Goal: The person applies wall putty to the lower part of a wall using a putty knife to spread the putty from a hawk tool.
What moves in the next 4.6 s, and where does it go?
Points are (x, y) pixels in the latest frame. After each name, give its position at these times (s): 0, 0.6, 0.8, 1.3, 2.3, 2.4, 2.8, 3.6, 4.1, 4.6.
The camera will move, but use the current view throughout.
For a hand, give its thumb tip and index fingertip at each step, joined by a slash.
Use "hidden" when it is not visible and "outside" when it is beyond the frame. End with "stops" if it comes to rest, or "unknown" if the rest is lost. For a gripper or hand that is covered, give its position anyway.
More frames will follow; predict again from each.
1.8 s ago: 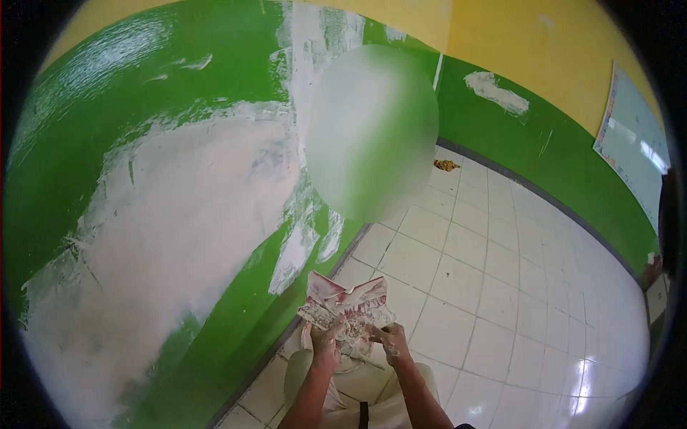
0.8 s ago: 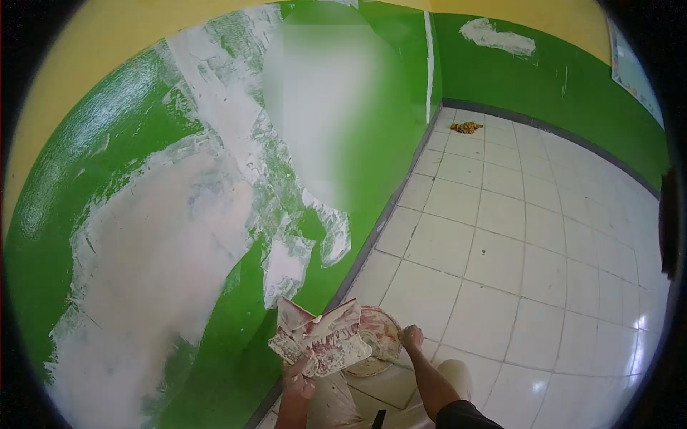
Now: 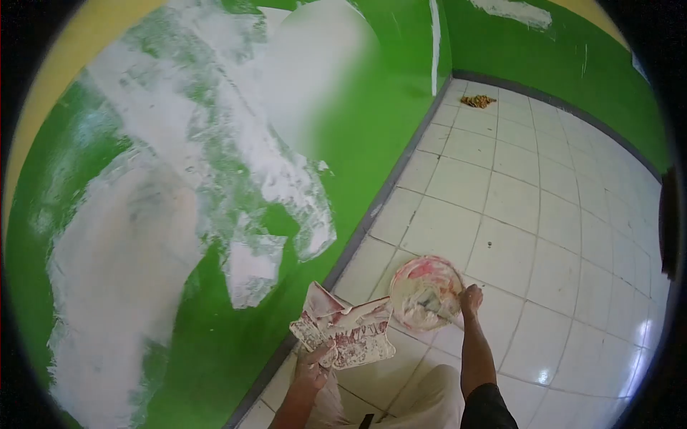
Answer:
wide red putty scraper: (360, 335) (480, 263) (476, 248) (447, 240) (431, 232) (434, 241) (434, 216) (441, 216) (433, 215) (426, 217)
wide red putty scraper: (317, 314) (440, 240) (437, 224) (407, 223) (403, 224) (407, 229) (405, 208) (413, 202) (406, 204) (401, 201)
round red putty tray: (426, 293) (458, 256) (466, 248) (457, 270) (457, 231) stops
narrow metal putty knife with handle: (438, 308) (438, 308) (438, 308) (438, 308) (438, 308) (438, 308) (438, 308) (492, 233) (483, 248) (480, 242)
left hand: (327, 346)/(322, 336) (459, 267)/(448, 260) (455, 251)/(445, 240) (422, 244)/(414, 232) (413, 236)/(416, 239) (415, 240)/(417, 244) (419, 220)/(419, 221) (423, 217)/(420, 215) (417, 217)/(416, 218) (408, 214)/(406, 214)
right hand: (465, 289)/(467, 293) (499, 275)/(497, 271) (489, 273)/(486, 271) (485, 295)/(484, 283) (496, 268)/(494, 273) (494, 261)/(490, 266) (494, 216)/(491, 222) (503, 221)/(503, 217) (489, 236)/(489, 232) (492, 232)/(493, 227)

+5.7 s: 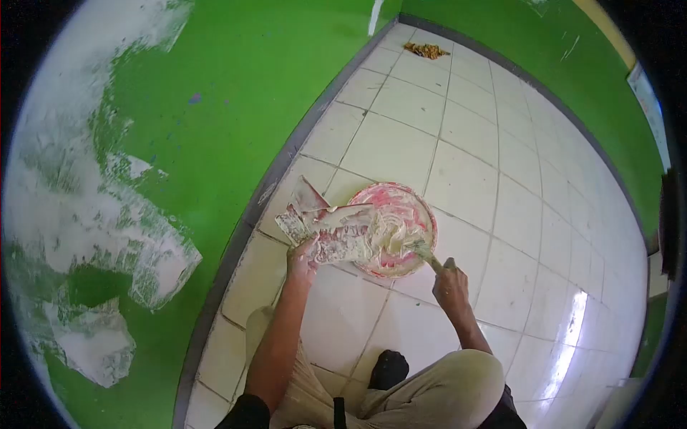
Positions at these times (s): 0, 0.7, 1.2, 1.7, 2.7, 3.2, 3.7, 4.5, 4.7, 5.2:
wide red putty scraper: (346, 234) (328, 216) (334, 217) (336, 213) (334, 208) (339, 210) (340, 210) (374, 241) (382, 245) (427, 223)
wide red putty scraper: (302, 211) (287, 208) (297, 213) (301, 209) (297, 204) (300, 201) (300, 199) (343, 200) (350, 204) (334, 212)
narrow metal putty knife with handle: (427, 255) (391, 220) (448, 265) (412, 238) (404, 232) (401, 241) (404, 256) (432, 247) (421, 246) (458, 245)
left hand: (314, 236)/(315, 228) (303, 230)/(305, 224) (313, 229)/(318, 224) (315, 226)/(316, 217) (309, 221)/(314, 213) (314, 220)/(323, 211) (314, 218)/(322, 209) (346, 232)/(348, 228) (354, 233)/(353, 228) (324, 218)/(318, 211)
right hand: (443, 276)/(434, 262) (411, 237)/(406, 229) (451, 273)/(447, 267) (423, 242)/(424, 238) (409, 237)/(398, 233) (420, 257)/(408, 248) (417, 270)/(411, 263) (416, 260)/(413, 254) (396, 259)/(401, 258) (430, 249)/(436, 253)

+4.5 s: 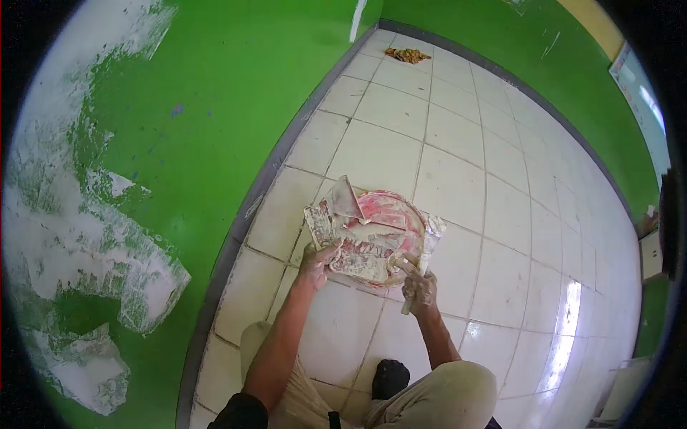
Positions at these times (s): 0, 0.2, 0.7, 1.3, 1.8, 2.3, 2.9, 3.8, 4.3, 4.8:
wide red putty scraper: (367, 251) (376, 254) (420, 228) (388, 227) (377, 231) (378, 255) (373, 251) (382, 260) (368, 245) (359, 241)
wide red putty scraper: (333, 210) (341, 214) (325, 223) (358, 211) (377, 282) (366, 303) (362, 290) (373, 295) hidden hidden
narrow metal putty knife with handle: (426, 252) (416, 252) (452, 248) (430, 241) (433, 221) (421, 229) (405, 256) (417, 274) (439, 250) (408, 274)
left hand: (339, 243)/(340, 239) (347, 243)/(345, 238) (314, 230)/(308, 223) (363, 247)/(373, 247) (346, 244)/(359, 242) (350, 248)/(366, 250) (344, 246)/(365, 241) (353, 256)/(369, 247) (340, 236)/(357, 233) (333, 269)/(340, 236)
right hand: (411, 267)/(408, 261) (391, 268)/(396, 266) (426, 255)/(432, 258) (394, 254)/(399, 254) (442, 239)/(436, 238) (431, 249)/(432, 242) (412, 276)/(414, 266) (417, 294)/(420, 286) (446, 264)/(433, 270) (423, 283)/(416, 294)

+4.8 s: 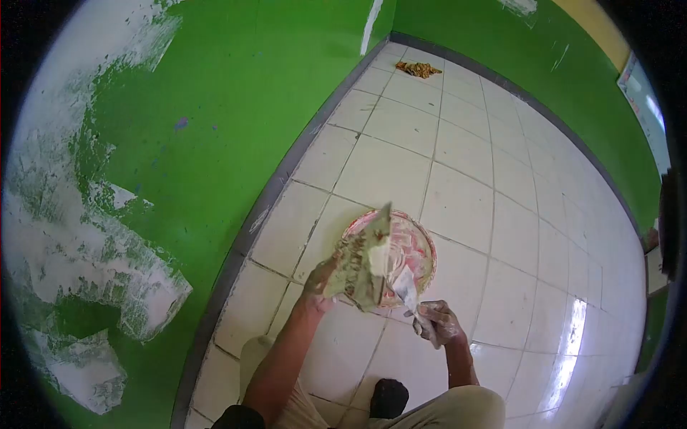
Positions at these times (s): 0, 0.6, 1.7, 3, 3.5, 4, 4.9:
wide red putty scraper: (363, 263) (332, 244) (349, 249) (367, 277) (366, 279) (364, 272) (363, 256)
wide red putty scraper: hidden (320, 209) (342, 213) (376, 233) (374, 229) (365, 220) (346, 215)
narrow metal putty knife with handle: (411, 297) (442, 279) (430, 268) (422, 264) (412, 275) (442, 264) (409, 244)
left hand: (335, 291)/(343, 257) (303, 241)/(314, 237) (323, 249)/(330, 246) (341, 265)/(353, 267) (342, 265)/(358, 265) (339, 259)/(355, 260) (333, 253)/(344, 252)
right hand: (426, 307)/(418, 317) (455, 277)/(456, 274) (439, 269)/(439, 272) (430, 281)/(430, 277) (426, 289)/(422, 278) (447, 278)/(442, 275) (422, 255)/(425, 248)

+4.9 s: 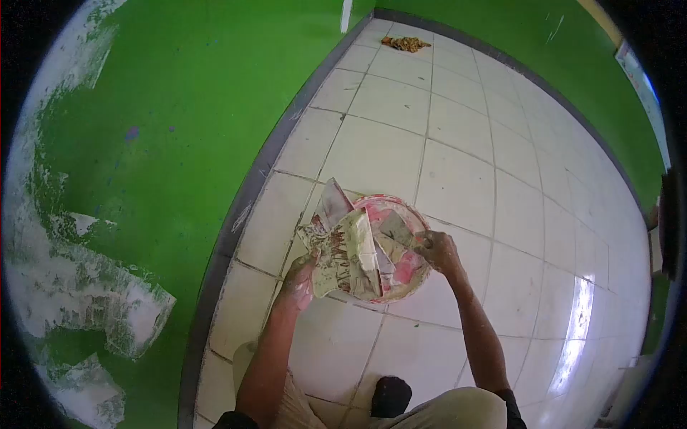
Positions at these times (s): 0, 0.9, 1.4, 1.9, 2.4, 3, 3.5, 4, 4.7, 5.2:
wide red putty scraper: (350, 253) (363, 220) (217, 259) (164, 315) outside outside outside outside outside outside
wide red putty scraper: (328, 208) (384, 172) (522, 183) (521, 296) outside (213, 380) (181, 385) (114, 419) hidden hidden
narrow metal putty knife with handle: (404, 234) (432, 267) (448, 286) stops
left hand: (316, 251)/(330, 249) (300, 241)/(328, 229) (187, 344)/(205, 294) (190, 401)/(166, 342) outside unknown
right hand: (419, 245)/(421, 238) (395, 245)/(384, 225) (557, 232)/(544, 208) (594, 331)/(560, 269) outside (251, 400)/(239, 384) (217, 392)/(210, 382) outside/(127, 425) unknown

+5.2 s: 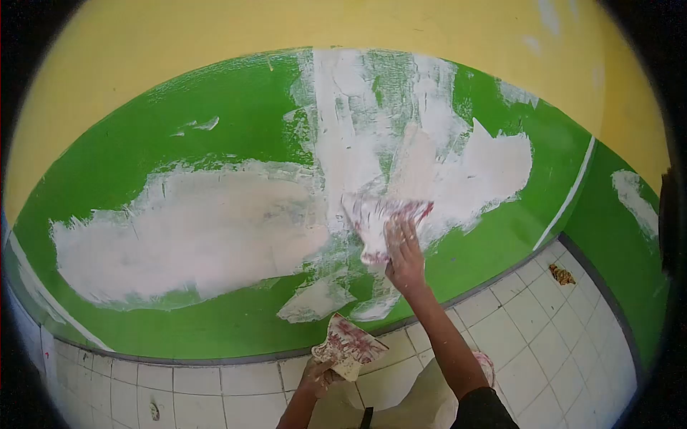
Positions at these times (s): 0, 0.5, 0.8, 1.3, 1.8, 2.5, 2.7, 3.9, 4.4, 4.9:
wide red putty scraper: (350, 345) (348, 352) (360, 335) (360, 332) (360, 336) (349, 322) (374, 336) (355, 354) (358, 349) (343, 351)
wide red putty scraper: (383, 223) (414, 288) (429, 307) (409, 335) (404, 333) (427, 333) (408, 345) (470, 106) (399, 202) (431, 94)
left hand: (335, 358)/(340, 350) (328, 361)/(339, 355) (341, 344)/(347, 336) (348, 340)/(354, 333) (346, 348)/(350, 338) (340, 340)/(342, 333) (365, 358)/(363, 347) (346, 373)/(344, 368) (348, 366)/(348, 367) (334, 369)/(337, 362)
right hand: (397, 250)/(389, 226) (409, 311)/(410, 299) (440, 328)/(437, 328) (420, 338)/(420, 334) (418, 339)/(410, 330) (442, 338)/(439, 333) (420, 345)/(419, 343) (474, 145)/(479, 126) (417, 228)/(406, 205) (461, 132)/(449, 98)

